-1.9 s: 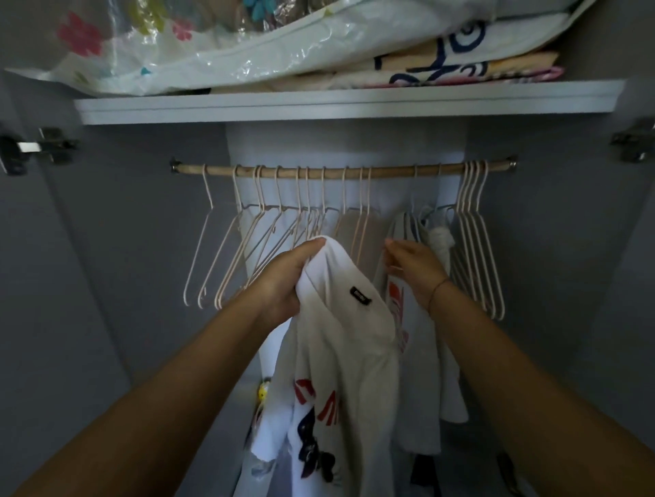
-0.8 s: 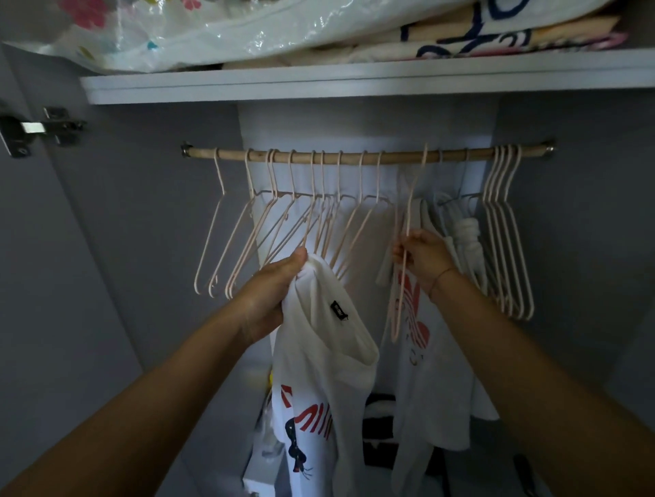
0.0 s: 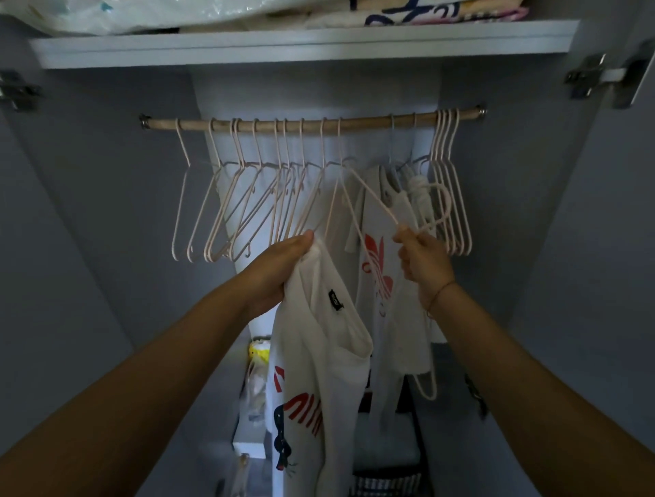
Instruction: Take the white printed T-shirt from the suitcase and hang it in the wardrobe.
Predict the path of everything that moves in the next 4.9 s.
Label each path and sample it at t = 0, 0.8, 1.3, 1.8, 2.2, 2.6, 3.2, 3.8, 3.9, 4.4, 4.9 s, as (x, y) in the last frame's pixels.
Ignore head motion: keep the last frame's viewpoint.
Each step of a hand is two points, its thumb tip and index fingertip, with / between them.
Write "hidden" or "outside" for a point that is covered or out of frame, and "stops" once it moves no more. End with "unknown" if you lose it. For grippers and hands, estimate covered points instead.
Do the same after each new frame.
white printed T-shirt: (317, 379) (317, 397) (317, 400) (317, 380) (336, 378) (340, 380) (350, 399) (327, 383) (328, 382) (409, 427) (422, 421)
pale pink plastic hanger: (394, 256) (375, 221) (379, 215) (343, 278) (364, 291) (366, 290) (336, 278) (325, 257) (327, 258) (394, 304) (396, 264)
left hand: (312, 231)/(325, 245) (317, 263)/(321, 275) (306, 270)/(318, 282) (276, 249)/(294, 257) (239, 265)/(255, 269) (231, 254)/(241, 261) (303, 264)/(304, 287) (260, 265)/(260, 278) (265, 264)/(264, 279) (359, 298)/(353, 297) (425, 293)/(423, 292)
right hand: (401, 224)/(394, 239) (424, 226)/(414, 236) (429, 208)/(421, 223) (387, 287)/(389, 312) (397, 285)/(405, 307) (395, 283)/(407, 304) (327, 259)/(353, 280) (410, 283)/(410, 298) (408, 289)/(410, 305) (460, 347)/(453, 364) (413, 312)/(404, 324)

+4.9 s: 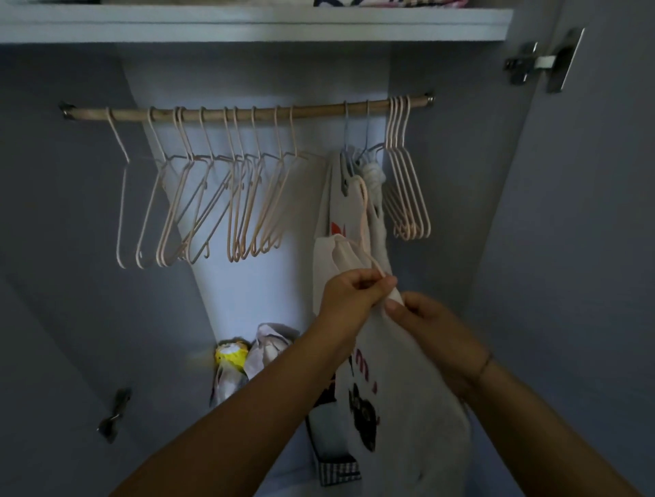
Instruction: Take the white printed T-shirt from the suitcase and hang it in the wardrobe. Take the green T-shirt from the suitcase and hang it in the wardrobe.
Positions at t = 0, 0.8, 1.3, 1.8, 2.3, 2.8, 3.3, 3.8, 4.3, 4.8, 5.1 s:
white printed T-shirt: (399, 400) (348, 278) (350, 280) (337, 309) stops
pale pink plastic hanger: (365, 251) (340, 140) (337, 147) (333, 156) stops
left hand: (394, 277)/(392, 276) (361, 170)/(353, 166) (352, 181)/(342, 178) (304, 210)/(301, 204) (168, 475)/(159, 457) unknown
right hand: (385, 296)/(377, 309) (361, 186)/(355, 201) (350, 195)/(347, 205) (314, 209)/(319, 196) (172, 462)/(187, 401) outside unknown

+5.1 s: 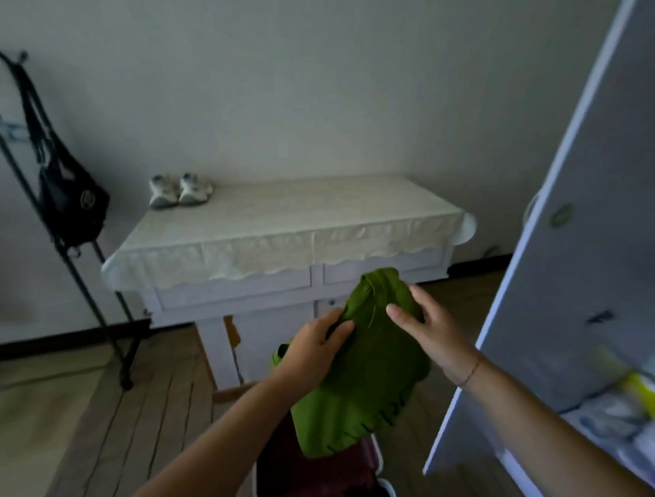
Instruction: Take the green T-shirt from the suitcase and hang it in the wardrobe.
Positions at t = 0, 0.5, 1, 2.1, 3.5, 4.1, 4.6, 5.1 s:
green T-shirt: (363, 364) (542, 337) outside outside outside outside outside outside
left hand: (353, 319)/(356, 327) (547, 284)/(526, 272) outside outside outside outside outside outside
right hand: (388, 307)/(387, 285) (648, 246)/(628, 249) outside outside outside outside outside outside

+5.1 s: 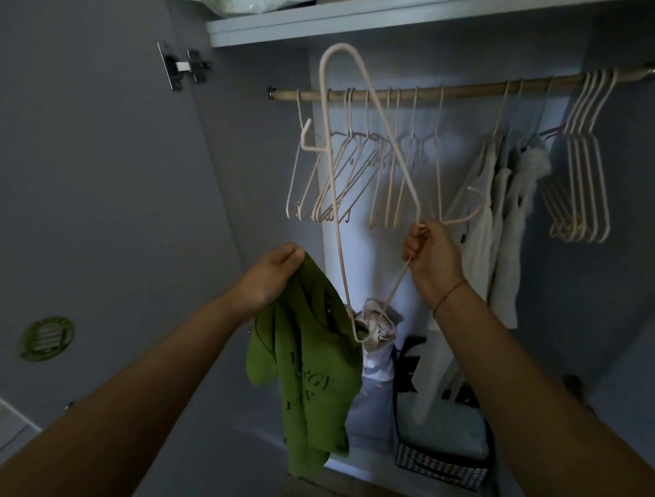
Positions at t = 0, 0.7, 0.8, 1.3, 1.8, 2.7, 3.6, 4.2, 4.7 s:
green T-shirt: (309, 364) (319, 380) (320, 380) (331, 336) (353, 341) (375, 343) (377, 341) (527, 406) (523, 389)
pale pink plastic hanger: (374, 210) (418, 175) (409, 186) (355, 257) (384, 256) (405, 262) (368, 229) (501, 268) (499, 231)
left hand: (303, 249)/(303, 268) (320, 268)/(319, 284) (323, 267)/(325, 284) (295, 240)/(306, 246) (268, 245)/(280, 251) (279, 239)/(285, 238) (313, 240)/(311, 253) (544, 318)/(539, 333) (525, 277)/(526, 274)
right hand: (419, 223)/(418, 234) (451, 195)/(452, 205) (441, 203)/(443, 213) (403, 253)/(405, 262) (434, 245)/(428, 265) (423, 245)/(426, 263) (449, 265)/(448, 275) (548, 347)/(523, 355) (511, 286)/(492, 291)

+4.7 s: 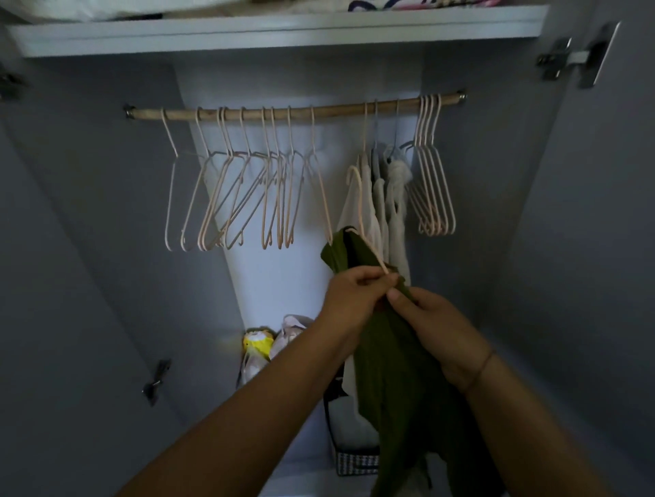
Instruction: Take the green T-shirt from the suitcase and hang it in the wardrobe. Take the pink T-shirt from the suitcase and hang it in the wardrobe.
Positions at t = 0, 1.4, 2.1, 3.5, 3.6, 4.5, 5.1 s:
green T-shirt: (409, 379) (352, 256) (319, 259) stops
pale pink plastic hanger: (363, 241) (347, 157) stops
left hand: (397, 276)/(398, 273) (363, 178)/(362, 180) (271, 312)/(262, 295) outside outside outside unknown
right hand: (386, 287)/(372, 294) (363, 183)/(350, 193) (295, 296)/(323, 264) outside outside outside unknown

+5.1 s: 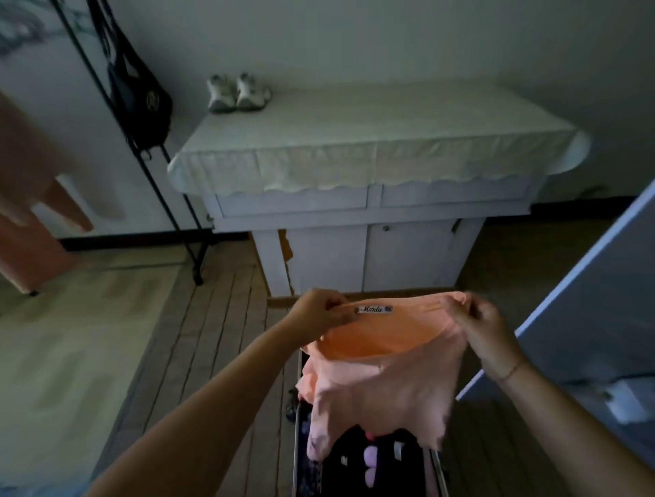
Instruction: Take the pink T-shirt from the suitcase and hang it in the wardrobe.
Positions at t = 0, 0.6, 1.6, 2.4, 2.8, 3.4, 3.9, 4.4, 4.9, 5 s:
pink T-shirt: (381, 374) outside outside outside outside outside outside outside outside outside
left hand: (357, 311)/(352, 317) outside outside outside outside outside outside outside outside outside
right hand: (441, 295)/(442, 314) outside unknown

